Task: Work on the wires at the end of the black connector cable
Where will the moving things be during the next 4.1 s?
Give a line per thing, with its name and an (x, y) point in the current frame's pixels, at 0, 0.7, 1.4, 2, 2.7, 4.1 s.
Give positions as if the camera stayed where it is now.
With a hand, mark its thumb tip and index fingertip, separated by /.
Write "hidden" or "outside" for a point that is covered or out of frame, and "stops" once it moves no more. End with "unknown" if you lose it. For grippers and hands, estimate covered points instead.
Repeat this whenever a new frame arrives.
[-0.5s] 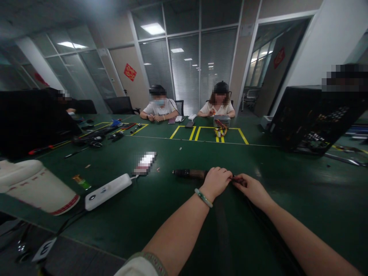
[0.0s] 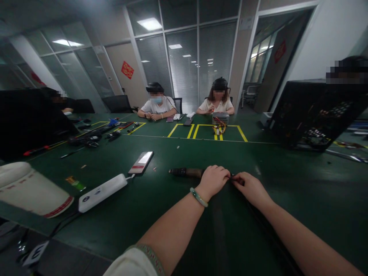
right hand: (235, 182)/(233, 181) (233, 180)/(232, 181) (233, 178)/(233, 180) (234, 179)/(233, 181) (233, 180)/(232, 181) (227, 177)/(229, 177)

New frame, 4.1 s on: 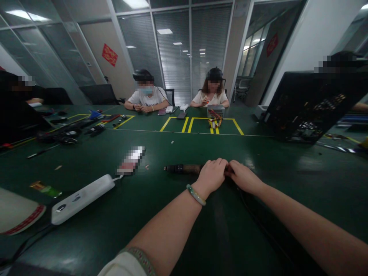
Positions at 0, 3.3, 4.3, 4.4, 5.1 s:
black cylindrical tool with connector cable: (197, 169) outside (213, 201) (210, 197) (188, 172)
left hand: (223, 171)/(226, 169) (272, 248)/(297, 213) (239, 228)/(244, 205) (234, 217)/(238, 196) (210, 171)/(209, 159)
right hand: (227, 172)/(228, 172) outside outside outside (248, 214)/(237, 188)

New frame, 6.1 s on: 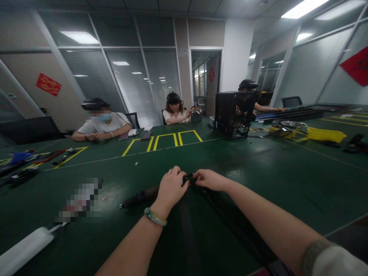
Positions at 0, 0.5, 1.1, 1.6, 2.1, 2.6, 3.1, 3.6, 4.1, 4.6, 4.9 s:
black cylindrical tool with connector cable: (157, 192) (160, 190) (162, 185) stops
left hand: (187, 181)/(186, 175) (188, 182)/(188, 178) (188, 179)/(190, 179) (186, 181)/(189, 178) (189, 179)/(189, 177) (189, 179)/(189, 177) (189, 179)/(190, 177) (189, 180)/(190, 178) (188, 181)/(192, 180) (185, 183)/(189, 180) (186, 181)/(190, 178)

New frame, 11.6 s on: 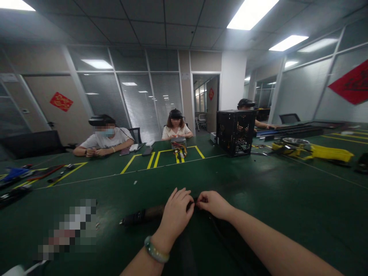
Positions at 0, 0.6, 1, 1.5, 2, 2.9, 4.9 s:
left hand: (192, 204)/(194, 203) (191, 206)/(194, 204) (191, 206)/(193, 203) (191, 206)/(193, 203) (191, 206)/(193, 204) (190, 207)/(193, 203) (177, 202)/(179, 198)

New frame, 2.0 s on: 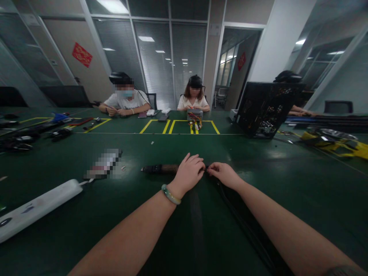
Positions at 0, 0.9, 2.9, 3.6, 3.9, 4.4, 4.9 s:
black cylindrical tool with connector cable: (175, 169) (175, 169) hidden hidden hidden (179, 181) (173, 167)
left hand: (203, 171)/(205, 170) (201, 171)/(205, 169) (190, 165)/(191, 163) (130, 157)/(114, 157) (153, 148)/(145, 139) (206, 189)/(206, 166) (196, 174)/(197, 162)

